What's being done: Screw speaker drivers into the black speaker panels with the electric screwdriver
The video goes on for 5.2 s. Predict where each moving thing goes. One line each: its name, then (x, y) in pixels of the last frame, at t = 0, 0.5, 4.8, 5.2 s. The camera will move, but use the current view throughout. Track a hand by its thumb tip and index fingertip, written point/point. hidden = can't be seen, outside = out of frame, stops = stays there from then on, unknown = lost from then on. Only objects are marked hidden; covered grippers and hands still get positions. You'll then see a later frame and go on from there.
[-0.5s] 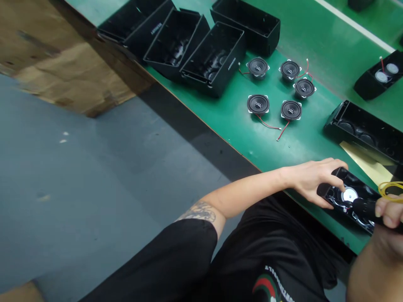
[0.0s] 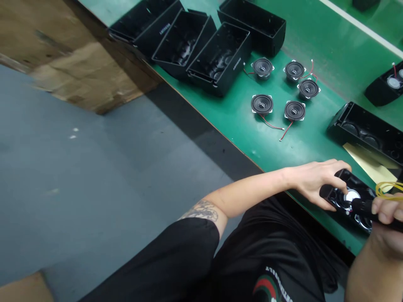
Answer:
black speaker panel with two fitted drivers: (350, 200) (346, 200) outside outside
round speaker driver with red wire: (262, 104) (262, 104) (261, 101) (287, 106)
round speaker driver with red wire: (295, 111) (295, 111) (302, 118) (376, 127)
left hand: (335, 213)/(346, 198) (334, 215)/(344, 200) (270, 103)/(261, 97) (292, 112)/(289, 100)

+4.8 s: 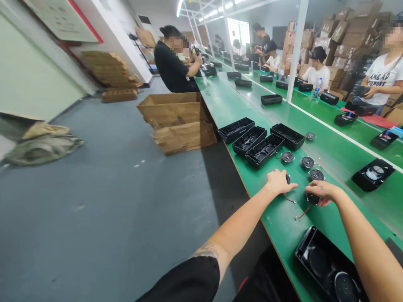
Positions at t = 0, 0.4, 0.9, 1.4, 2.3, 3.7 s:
round speaker driver with red wire: (285, 179) (301, 186) (297, 198) (342, 263) (328, 266) (330, 266)
round speaker driver with red wire: (313, 196) (371, 218) outside (384, 301) (354, 286) (353, 287)
left hand: (291, 179)/(285, 174) (306, 189)/(305, 180) (297, 203)/(300, 194) (340, 275)/(349, 254) (323, 272)/(328, 263) (321, 270)/(334, 266)
right hand: (306, 188)/(310, 190) (375, 214)/(357, 203) outside outside/(386, 285) outside/(357, 281) outside/(355, 281)

